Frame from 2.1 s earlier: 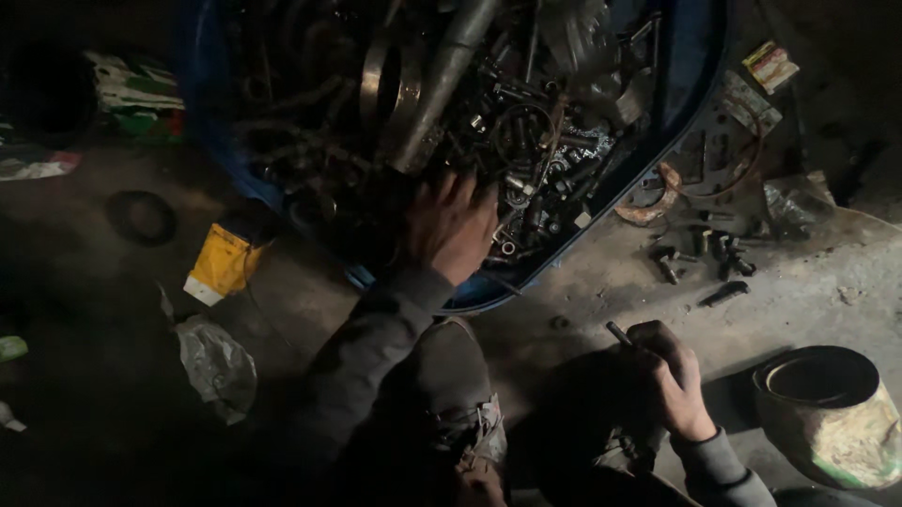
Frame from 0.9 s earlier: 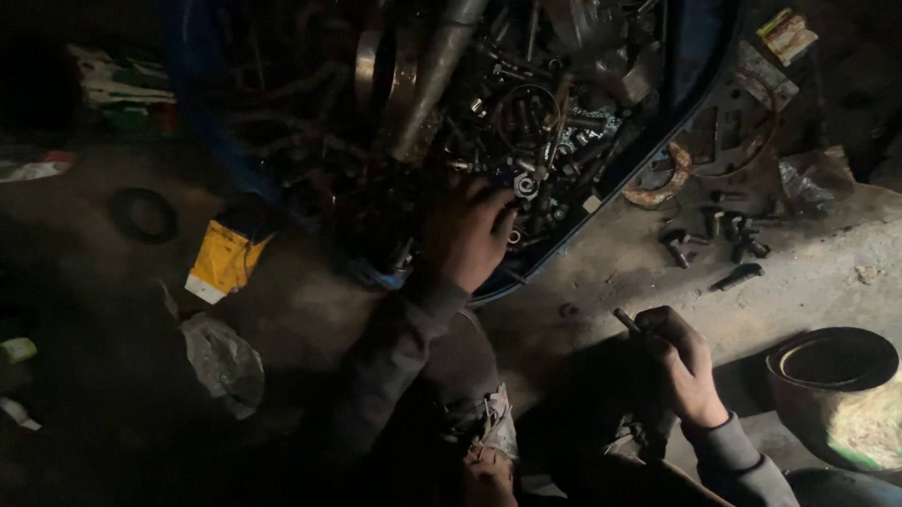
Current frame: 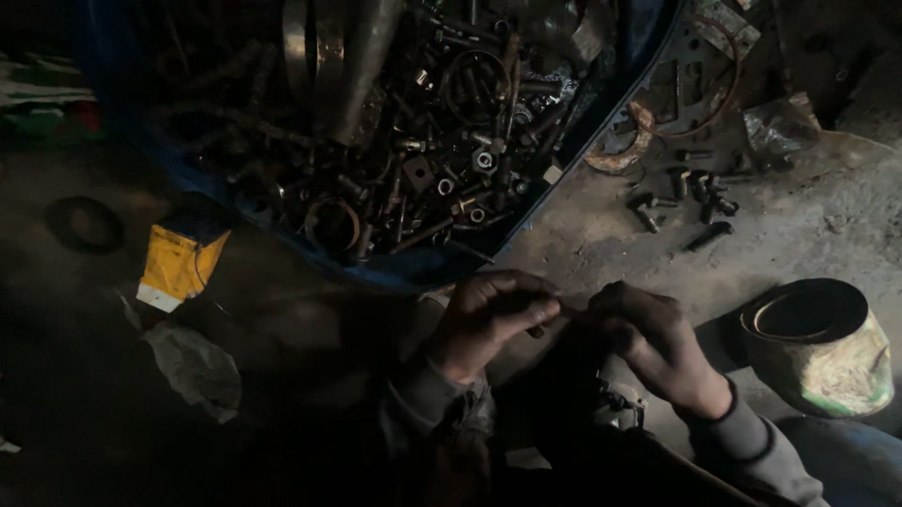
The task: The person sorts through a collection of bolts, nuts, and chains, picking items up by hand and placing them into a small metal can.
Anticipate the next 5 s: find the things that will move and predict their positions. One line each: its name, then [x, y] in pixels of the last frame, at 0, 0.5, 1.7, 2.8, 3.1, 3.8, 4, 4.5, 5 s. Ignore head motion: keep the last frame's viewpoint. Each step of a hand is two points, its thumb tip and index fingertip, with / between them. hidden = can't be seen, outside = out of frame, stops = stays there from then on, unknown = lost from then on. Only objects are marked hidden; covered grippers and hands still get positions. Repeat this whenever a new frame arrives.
short dark bolt: [575, 311] [581, 309] [576, 312] [563, 322] [609, 287] [613, 298] stops
small metal nut: [558, 303] [564, 308] [557, 309] [548, 322] [429, 245] hidden hidden hidden hidden
left hand: [550, 303]/[553, 299] [560, 318]/[559, 308] [554, 310]/[558, 310] [547, 330]/[553, 326] [437, 247]/[427, 223] [429, 248]/[422, 230] [422, 271]/[404, 229] [489, 231]/[475, 160] [484, 162]/[473, 101]
right hand: [613, 324]/[597, 310] [599, 319]/[588, 307] [596, 319]/[594, 303] [586, 327]/[575, 319] [629, 301]/[622, 287] [632, 306]/[628, 289] [634, 308]/[629, 291] [641, 308]/[633, 289] [641, 311]/[633, 292]

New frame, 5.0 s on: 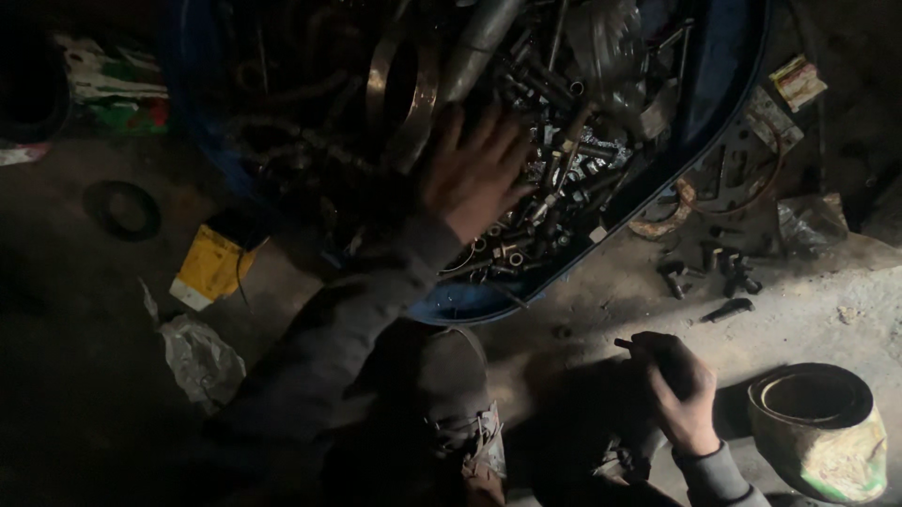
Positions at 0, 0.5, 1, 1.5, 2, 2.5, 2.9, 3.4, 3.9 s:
left hand: [531, 197]/[532, 141] [472, 235]/[474, 199] [501, 219]/[491, 185] [536, 221]/[526, 175] [511, 203]/[503, 160] [437, 225]/[437, 194] [527, 188]/[551, 137] [529, 238]/[540, 199] [551, 206]/[564, 138]

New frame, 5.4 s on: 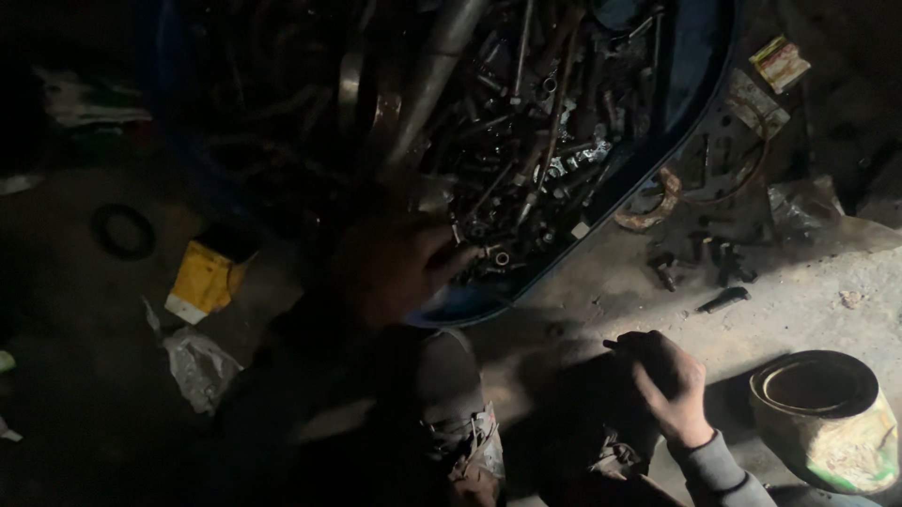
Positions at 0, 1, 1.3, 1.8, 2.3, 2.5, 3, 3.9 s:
clear plastic wrapper: [427, 200] [384, 344] stops
left hand: [481, 255]/[463, 243] [557, 231]/[579, 173] [548, 195]/[558, 150] [560, 231]/[595, 203] [591, 124]/[645, 63] [619, 120]/[663, 43] [584, 173]/[599, 92] [540, 198]/[556, 156]
right hand: [636, 363]/[636, 336] [636, 361]/[643, 333] [633, 356]/[630, 336] [635, 358]/[639, 331] [650, 358]/[654, 334] [641, 359]/[643, 336] stops

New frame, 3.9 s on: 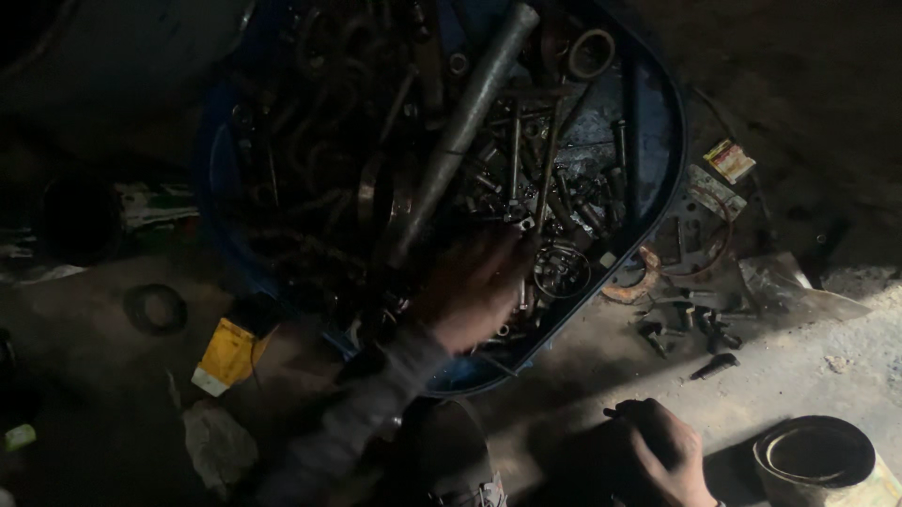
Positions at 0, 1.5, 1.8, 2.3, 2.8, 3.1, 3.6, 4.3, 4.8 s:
left hand: [520, 279]/[531, 245] [526, 188]/[522, 123] [486, 251]/[481, 207] [498, 223]/[475, 164] [508, 291]/[512, 233] [505, 302]/[501, 255] [491, 221]/[481, 175] [477, 274]/[485, 243] [486, 291]/[499, 263]
right hand: [635, 432]/[634, 407] [632, 428]/[626, 409] [631, 432]/[626, 407] [633, 430]/[628, 406] [630, 429]/[632, 400] [628, 425]/[628, 399] [623, 415]/[620, 395] [616, 413]/[610, 398] [614, 410]/[613, 397]

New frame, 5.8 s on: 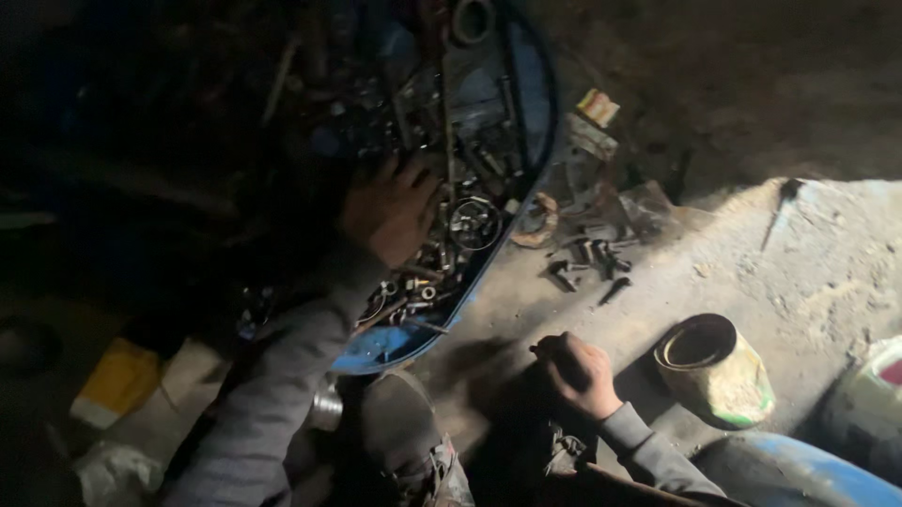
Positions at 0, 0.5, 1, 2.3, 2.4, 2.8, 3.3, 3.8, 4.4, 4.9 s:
left hand: [434, 205]/[434, 180] [399, 212]/[399, 182] [372, 235]/[362, 199] [371, 233]/[369, 211] [371, 237]/[369, 218] [363, 225]/[356, 210] [370, 237]/[359, 233] [363, 243]/[350, 229] [360, 245]/[354, 237] [360, 249]/[352, 242]
right hand: [550, 360]/[545, 346] [547, 362]/[559, 352] [547, 366]/[559, 349] [715, 300]/[701, 294] [722, 309]/[708, 302] [566, 363]/[558, 353] stops

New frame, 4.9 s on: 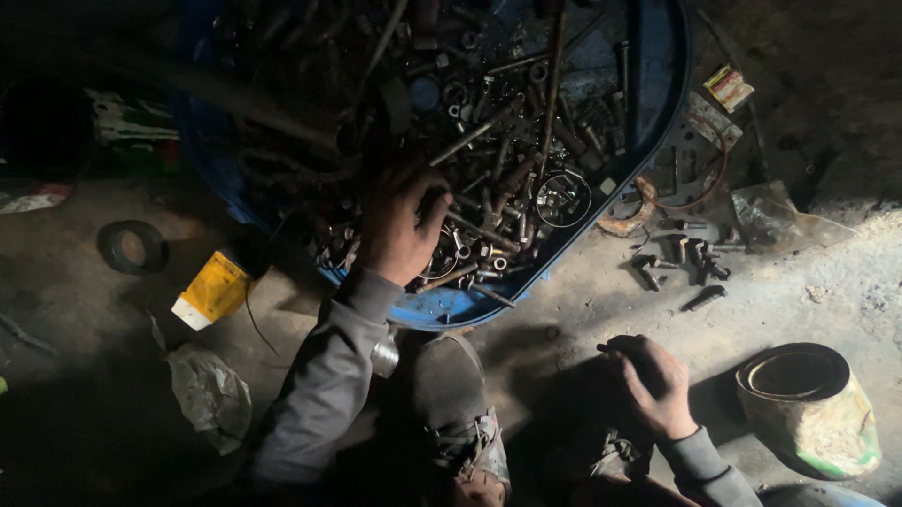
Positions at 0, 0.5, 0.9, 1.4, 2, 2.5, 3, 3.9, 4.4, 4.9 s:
short dark bolt: [605, 346] [603, 347] [602, 347] [603, 347] [606, 348] [606, 346] [606, 350] [604, 351] [626, 324] [611, 317]
left hand: [447, 198]/[441, 189] [447, 196]/[444, 187] [446, 197]/[442, 187] [445, 196]/[441, 183] [433, 187]/[429, 152] [445, 224]/[457, 202] [497, 277]/[483, 229] [492, 243]/[496, 220] [489, 251]/[491, 221] [538, 304]/[554, 305]
right hand: [623, 358]/[616, 343] [616, 355]/[613, 344] [616, 355]/[613, 343] [621, 356]/[615, 341] [624, 353]/[618, 341] [622, 352]/[616, 340] [625, 352]/[619, 339] [624, 356]/[616, 344] [641, 338]/[622, 326] [615, 360]/[602, 331]

